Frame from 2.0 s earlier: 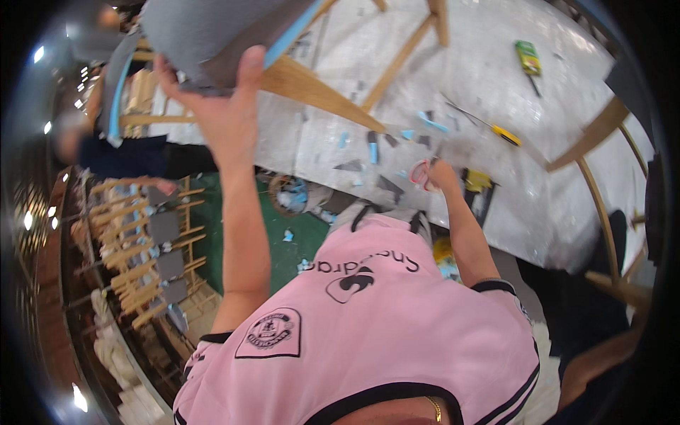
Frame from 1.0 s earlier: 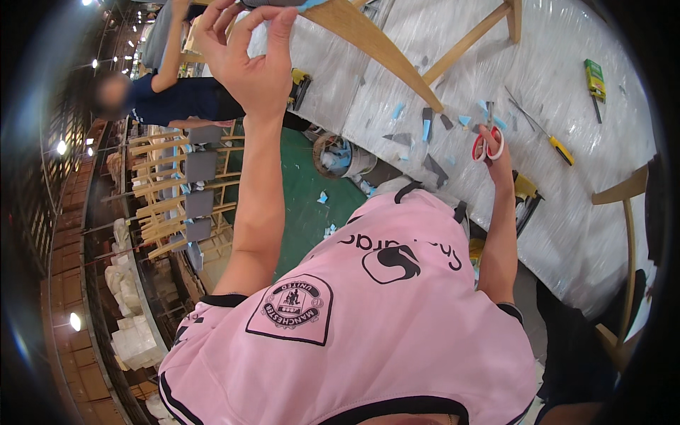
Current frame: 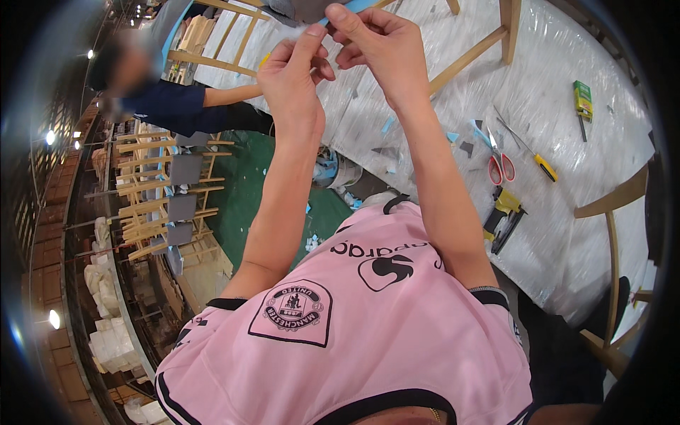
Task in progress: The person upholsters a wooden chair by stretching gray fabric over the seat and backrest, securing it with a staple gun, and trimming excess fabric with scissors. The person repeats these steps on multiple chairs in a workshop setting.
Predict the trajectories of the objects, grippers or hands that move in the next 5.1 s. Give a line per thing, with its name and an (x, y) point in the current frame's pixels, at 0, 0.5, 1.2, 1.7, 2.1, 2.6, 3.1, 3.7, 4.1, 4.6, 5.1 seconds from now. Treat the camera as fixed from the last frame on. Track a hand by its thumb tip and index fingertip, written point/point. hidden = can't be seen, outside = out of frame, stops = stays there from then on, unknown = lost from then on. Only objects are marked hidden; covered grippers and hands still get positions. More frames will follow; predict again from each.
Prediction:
red and white scissors: (498, 159) (498, 159) (494, 157) (497, 135) (407, 71) (420, 66) hidden hidden hidden outside (471, 86)
light blue foam strip: (340, 13) (338, 20) (322, 21) (331, 22) (328, 22) (329, 22) (323, 8) (320, 16) (326, 25) (343, 23) (334, 33)
left hand: (313, 30)/(318, 44) (314, 34)/(311, 54) (320, 36)/(328, 31) (327, 23)/(341, 23) (341, 20)/(342, 33) (354, 26)/(362, 31) (312, 19)/(337, 14) (324, 23)/(341, 20) (345, 23)/(358, 23) (356, 22)/(371, 35) (355, 41)/(367, 49)
right hand: (327, 18)/(331, 34) (342, 22)/(351, 40) (492, 162)/(501, 158) (484, 135)/(486, 122) (391, 109)/(391, 54) (406, 88)/(403, 53) (460, 20)/(460, 18) (465, 33)/(457, 26) (462, 30)/(453, 21) (449, 32)/(442, 22) (474, 54)/(460, 38)

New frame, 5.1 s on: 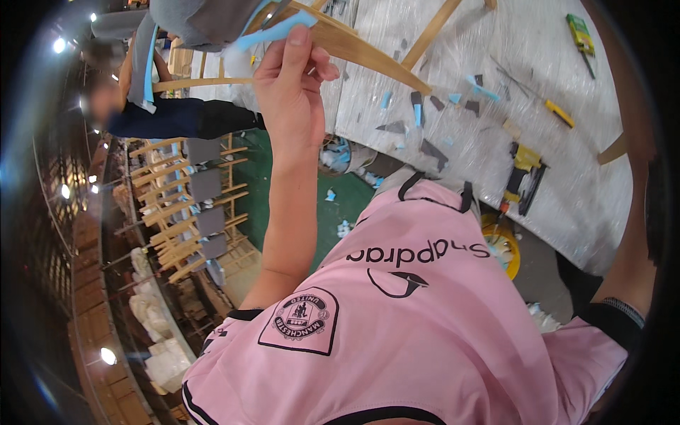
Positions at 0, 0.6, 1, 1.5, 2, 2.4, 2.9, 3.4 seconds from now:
red and white scissors: (448, 39) (492, 116) (510, 162) (473, 135) (350, 110) (323, 47) (312, 44) (409, 136)
light blue foam strip: (276, 31) (301, 31) (303, 69) (283, 92) (284, 99) hidden hidden hidden
white batting piece: hidden (254, 52) (254, 52) (254, 40) (251, 39) (258, 39) (275, 43) (367, 83)
left hand: (292, 35)/(311, 37) (299, 60)/(311, 56) (284, 67)/(286, 62) (255, 28)/(280, 24) (266, 42)/(295, 47) (270, 44)/(310, 46) (285, 49)/(326, 40) (371, 100)/(373, 99)
right hand: (433, 5)/outside (481, 128)/(474, 111) (499, 163)/(506, 148) (440, 137)/(472, 102) (305, 136)/(386, 89) (288, 89)/(359, 30) (287, 84)/(340, 31) (385, 142)/(408, 123)

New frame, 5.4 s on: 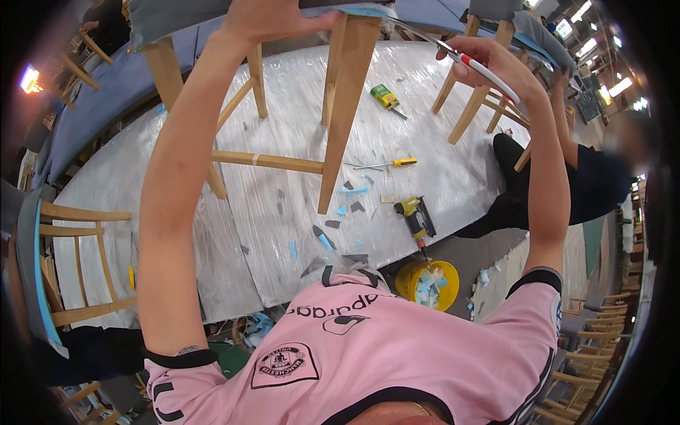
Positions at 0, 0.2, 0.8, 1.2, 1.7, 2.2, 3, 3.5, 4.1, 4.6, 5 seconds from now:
red and white scissors: (457, 55) (455, 42) (447, 17) (443, 15) (434, 25) (345, 52) (342, 53) (415, 21) (437, 58) (460, 25) (458, 22)
left hand: (331, 14)/outside outside outside outside outside outside outside outside outside outside unknown
right hand: (449, 75)/(442, 58) (448, 57)/(441, 47) (449, 34)/(433, 23) (442, 28)/(437, 27) (426, 42)/(428, 31) (332, 45)/(332, 60) (333, 42)/(333, 60) (378, 19)/(401, 20) (416, 62)/(419, 48) (458, 48)/(449, 29) (465, 46)/(449, 28)

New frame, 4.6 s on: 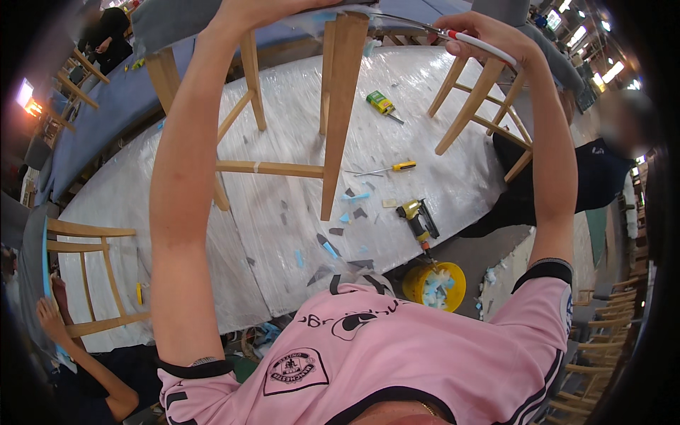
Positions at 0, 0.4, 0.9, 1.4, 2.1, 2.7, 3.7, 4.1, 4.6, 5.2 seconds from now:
red and white scissors: (444, 33) (442, 31) (448, 31) (433, 33) (375, 240) (348, 304) (361, 236) (356, 241) (356, 241) (363, 238)
right hand: (445, 56)/(436, 36) (452, 53)/(435, 36) (455, 51)/(438, 36) (440, 57)/(431, 45) (368, 237)/(373, 234) (306, 137)/(314, 168) (351, 244)/(355, 239) (354, 245)/(360, 244) (352, 247)/(360, 246) (357, 237)/(358, 235)

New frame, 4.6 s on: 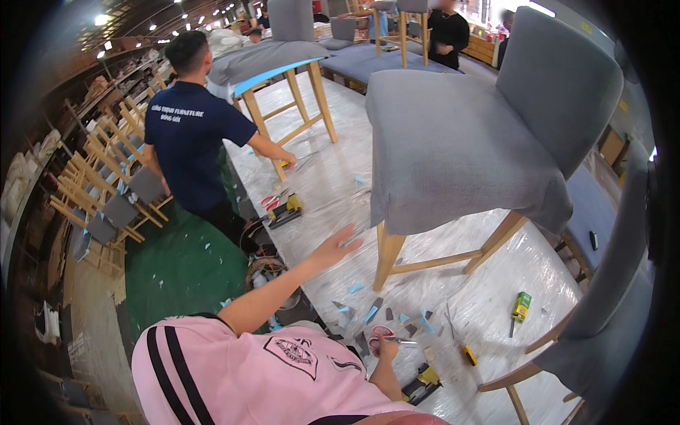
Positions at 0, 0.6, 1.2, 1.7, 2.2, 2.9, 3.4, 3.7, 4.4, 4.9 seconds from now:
wooden chair with gray fabric cover: (462, 165) (462, 165) (462, 165) (462, 165) (462, 165) (462, 165) (462, 165) (458, 189) (477, 172) (497, 172)
red and white scissors: (387, 338) (391, 341) (383, 320) (386, 283) (394, 276) (397, 280) (396, 286) (391, 339) (393, 353) (393, 353)
left hand: (362, 242)/(357, 226) (428, 275)/(430, 251) (427, 237)/(448, 227) (434, 252)/(445, 242) (434, 254)/(446, 246) (435, 251)/(444, 248) (434, 250)/(444, 243) (427, 254)/(444, 240) (373, 112)/(389, 115) (391, 69)/(379, 54)
right hand: (380, 336)/(382, 344) (391, 336)/(393, 338) (369, 310)/(388, 308) (380, 271)/(402, 274) (387, 262)/(414, 270) (396, 264)/(414, 273) (391, 272)/(406, 278) (394, 329)/(400, 335) (414, 284)/(423, 285) (456, 313)/(447, 311)

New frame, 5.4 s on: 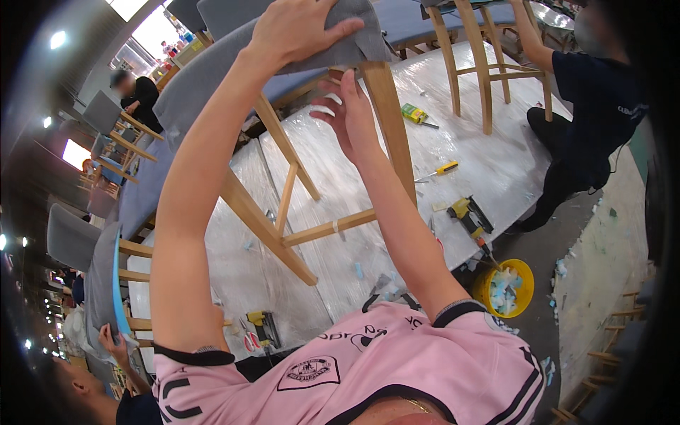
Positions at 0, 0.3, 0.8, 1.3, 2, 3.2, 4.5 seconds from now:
yellow and black staple gun: (471, 218) (471, 218) (471, 218) (471, 218) (471, 218) (492, 170) (387, 142)
left hand: (355, 32)/outside (357, 48)/outside (350, 11)/outside (352, 39)/outside (346, 59)/(359, 4) (350, 49)/outside (344, 52)/(368, 14)
right hand: (350, 74)/(330, 80) (356, 57)/(331, 55) (348, 58)/(327, 61) (350, 58)/(333, 51) (352, 154)/(343, 160) (469, 174)/(487, 164) (362, 143)/(364, 128)

